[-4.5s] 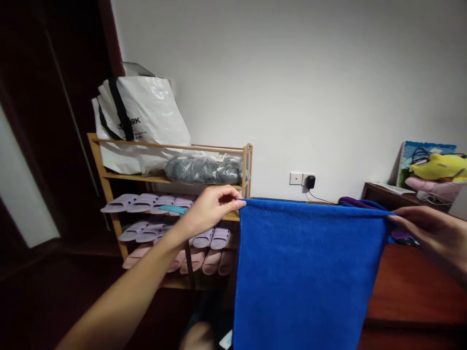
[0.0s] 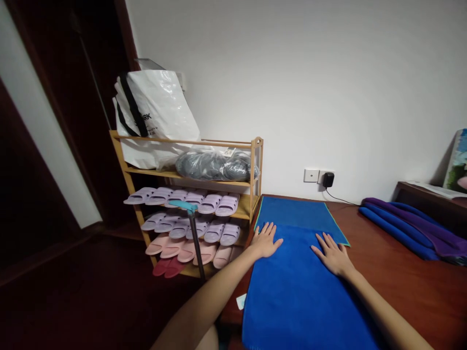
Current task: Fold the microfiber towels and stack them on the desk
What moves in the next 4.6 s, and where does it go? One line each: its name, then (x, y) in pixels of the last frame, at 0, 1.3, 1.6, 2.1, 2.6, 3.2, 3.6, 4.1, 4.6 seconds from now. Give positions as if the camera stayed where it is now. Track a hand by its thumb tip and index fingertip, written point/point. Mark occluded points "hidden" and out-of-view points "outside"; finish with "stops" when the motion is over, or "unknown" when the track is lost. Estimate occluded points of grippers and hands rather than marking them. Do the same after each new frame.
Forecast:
royal blue microfiber towel: (301, 282) (305, 313) (308, 305) (324, 288) (323, 259) (304, 245) (296, 246) (296, 248) (295, 252)
blue towel with green trim: (298, 217) (298, 243) (338, 239) stops

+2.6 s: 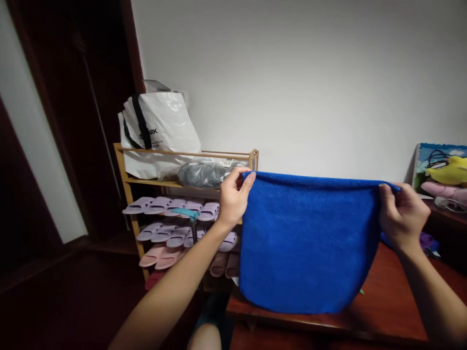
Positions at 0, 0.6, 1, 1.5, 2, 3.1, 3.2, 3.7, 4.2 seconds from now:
royal blue microfiber towel: (308, 245) (296, 242) (289, 244) (289, 246) (289, 250) (289, 243) (290, 246) (288, 243) (288, 230)
blue towel with green trim: (325, 237) (325, 237) (325, 237) (325, 237) (325, 237) (325, 237) (325, 237) (329, 247) (325, 235)
left hand: (257, 175)/(255, 177) (265, 188)/(263, 190) (266, 194)/(265, 195) (267, 206)/(265, 205) (277, 221)/(274, 216) (271, 252)/(272, 240) (271, 251)/(272, 239) (281, 260)/(283, 245) (283, 247)/(281, 235)
right hand: (382, 188)/(379, 191) (333, 195)/(334, 200) (317, 198)/(323, 207) (311, 208)/(314, 214) (299, 225)/(301, 219) unknown

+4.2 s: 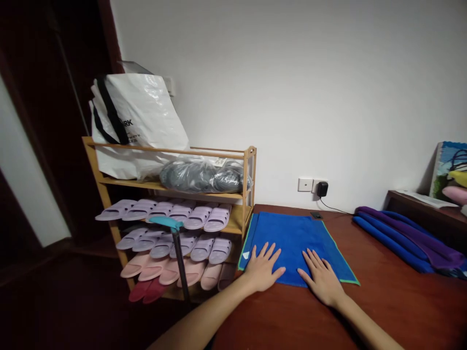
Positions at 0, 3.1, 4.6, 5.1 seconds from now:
royal blue microfiber towel: (290, 247) (288, 230) stops
blue towel with green trim: (336, 253) (326, 236) stops
purple microfiber towel: (416, 236) (337, 305) outside (336, 304)
left hand: (285, 269)/(282, 251) outside/(347, 349) outside outside
right hand: (299, 272)/(303, 253) (360, 343)/(346, 309) unknown

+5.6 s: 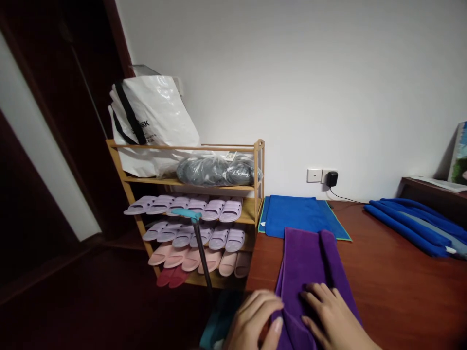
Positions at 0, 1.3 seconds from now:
purple microfiber towel: (315, 282) (389, 311)

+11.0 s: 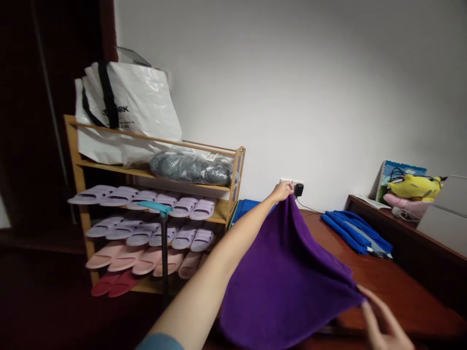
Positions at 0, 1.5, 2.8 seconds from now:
purple microfiber towel: (285, 282) (316, 235) (303, 223)
left hand: (295, 186)/(293, 185) (258, 182)/(254, 180) (238, 158)/(238, 164)
right hand: (370, 294)/(368, 284) (376, 193)/(380, 183) unknown

